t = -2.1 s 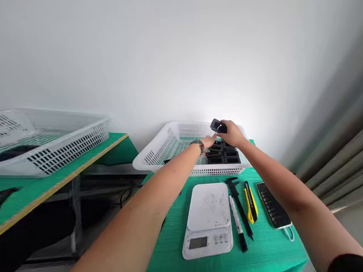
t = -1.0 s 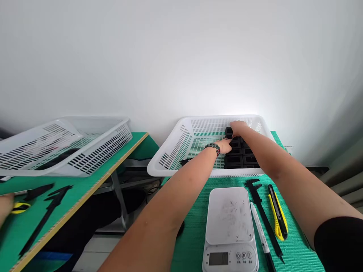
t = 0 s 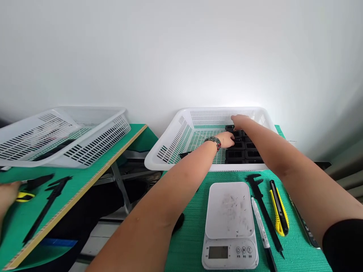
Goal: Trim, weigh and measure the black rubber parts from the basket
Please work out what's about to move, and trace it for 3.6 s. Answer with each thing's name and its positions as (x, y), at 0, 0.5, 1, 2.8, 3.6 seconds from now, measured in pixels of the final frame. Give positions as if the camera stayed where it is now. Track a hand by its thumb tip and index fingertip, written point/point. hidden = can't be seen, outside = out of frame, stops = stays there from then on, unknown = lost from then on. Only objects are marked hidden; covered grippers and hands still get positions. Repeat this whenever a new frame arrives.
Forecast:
white plastic basket: (214, 140) (214, 140) (214, 140) (214, 133) (210, 128)
left hand: (232, 145)/(235, 144) (224, 132)/(228, 132) (223, 132)/(225, 132) (172, 146)/(167, 134) (173, 147)/(168, 144)
right hand: (234, 131)/(232, 121) (232, 133)/(230, 131) (232, 134)/(235, 131) (262, 111)/(263, 113) (255, 97)/(258, 91)

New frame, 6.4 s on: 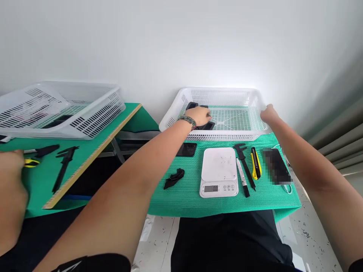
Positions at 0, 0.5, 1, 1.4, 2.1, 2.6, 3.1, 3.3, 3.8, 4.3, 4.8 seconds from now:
black rubber part: hidden hidden (218, 101) (226, 147) (221, 163) (218, 158) stops
yellow and black utility knife: (256, 163) (256, 163) (256, 163) (256, 163) (256, 163) (256, 163) (256, 163) (256, 163) (256, 163) (255, 163) (255, 153)
right hand: (262, 113)/(266, 108) (263, 113)/(266, 105) (279, 97)/(270, 93) (229, 148)/(224, 138) (215, 168)/(215, 153) (224, 156)/(223, 151) (226, 152)/(226, 157) (235, 145)/(238, 151) (253, 160)/(254, 155) (255, 161)/(251, 152) (249, 155)/(255, 156)

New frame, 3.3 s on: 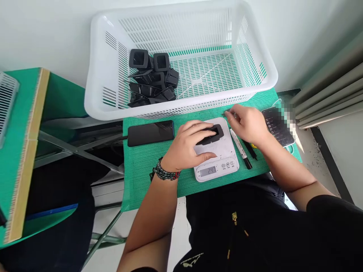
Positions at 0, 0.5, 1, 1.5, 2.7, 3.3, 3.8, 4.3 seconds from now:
black rubber part: (209, 134) (206, 132) (206, 133) (207, 133) (213, 126) (212, 128) (212, 130) (212, 132)
yellow and black utility knife: (253, 127) (253, 127) (251, 130) (252, 119) (238, 129) (236, 136) (248, 123) (248, 124)
left hand: (218, 155)/(216, 134) (211, 139)/(209, 125) (213, 145)/(209, 123) (214, 142)/(211, 128) (214, 136)/(212, 124) (216, 138)/(210, 134) (217, 140)/(209, 138) (216, 142)/(209, 138)
right hand: (226, 113)/(230, 120) (249, 126)/(249, 119) (251, 127)/(246, 117) (245, 122)/(252, 122) (241, 140)/(241, 131) (239, 144)/(244, 139) (247, 130)/(253, 128) (247, 130)/(253, 129)

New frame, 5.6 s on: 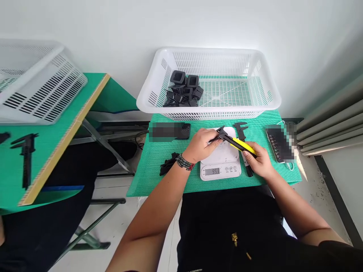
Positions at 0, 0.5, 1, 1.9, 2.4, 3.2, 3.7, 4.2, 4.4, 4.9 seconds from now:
yellow and black utility knife: (240, 145) (244, 137) (248, 137) (240, 147) (246, 139) (245, 141) (245, 142) (244, 142) (248, 139) (246, 141)
left hand: (223, 139)/(214, 144) (225, 140)/(211, 145) (224, 143)/(207, 146) (225, 146)/(214, 148) (225, 149)/(209, 149) (218, 147)/(219, 136) (220, 139)/(217, 135) (221, 141)/(215, 136) stops
right hand: (242, 151)/(241, 146) (247, 144)/(246, 140) (249, 142)/(247, 139) (243, 149)/(241, 146) (247, 145)/(246, 142) (247, 147)/(246, 143) (245, 146)/(244, 143) (246, 148)/(244, 144) (248, 146)/(246, 143) (249, 149)/(245, 144)

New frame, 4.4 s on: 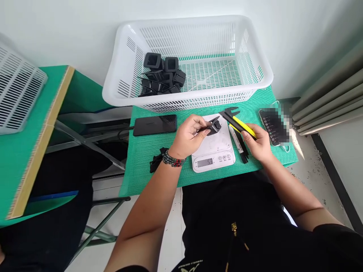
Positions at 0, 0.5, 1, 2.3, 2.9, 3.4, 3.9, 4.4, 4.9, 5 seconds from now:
black rubber part: (212, 126) (210, 126) (204, 122) (219, 126) (210, 119) (211, 125) (212, 127) (210, 126) (195, 123) (198, 124)
yellow and black utility knife: (239, 125) (237, 127) (237, 125) (248, 120) (245, 123) (239, 127) (239, 127) (240, 125) (236, 128) (236, 128)
left hand: (211, 130)/(203, 126) (209, 130)/(200, 125) (201, 128)/(197, 113) (216, 136)/(199, 136) (210, 136)/(199, 127) (210, 129)/(202, 119) (212, 132)/(207, 122) (208, 131)/(201, 118) (181, 115)/(186, 115) (189, 117)/(188, 118)
right hand: (240, 132)/(238, 128) (241, 135)/(237, 130) (240, 132)/(238, 128) (246, 127)/(245, 125) (245, 131)/(244, 127) (240, 135)/(239, 130) (240, 132)/(239, 128) (240, 131)/(240, 128) (237, 134)/(236, 130) (237, 134)/(236, 130)

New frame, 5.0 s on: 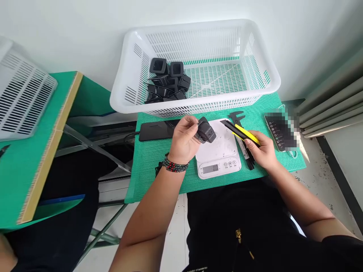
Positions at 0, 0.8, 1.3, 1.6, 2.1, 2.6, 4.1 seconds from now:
black rubber part: (205, 131) (200, 125) (215, 130) (216, 133) (215, 130) (216, 132) (220, 134)
yellow and black utility knife: (243, 133) (245, 127) (240, 131) (239, 135) (255, 132) (254, 131) (257, 140)
left hand: (196, 124)/(195, 124) (190, 119)/(189, 114) (209, 132)/(207, 125) (211, 135)/(210, 125) (206, 134)/(208, 125) (215, 140)/(227, 139) (224, 201)/(229, 198)
right hand: (244, 140)/(242, 135) (247, 139)/(245, 134) (242, 139)/(240, 134) (243, 141)/(240, 135) (256, 139)/(255, 138) (254, 140)/(255, 134) (317, 188)/(323, 201)

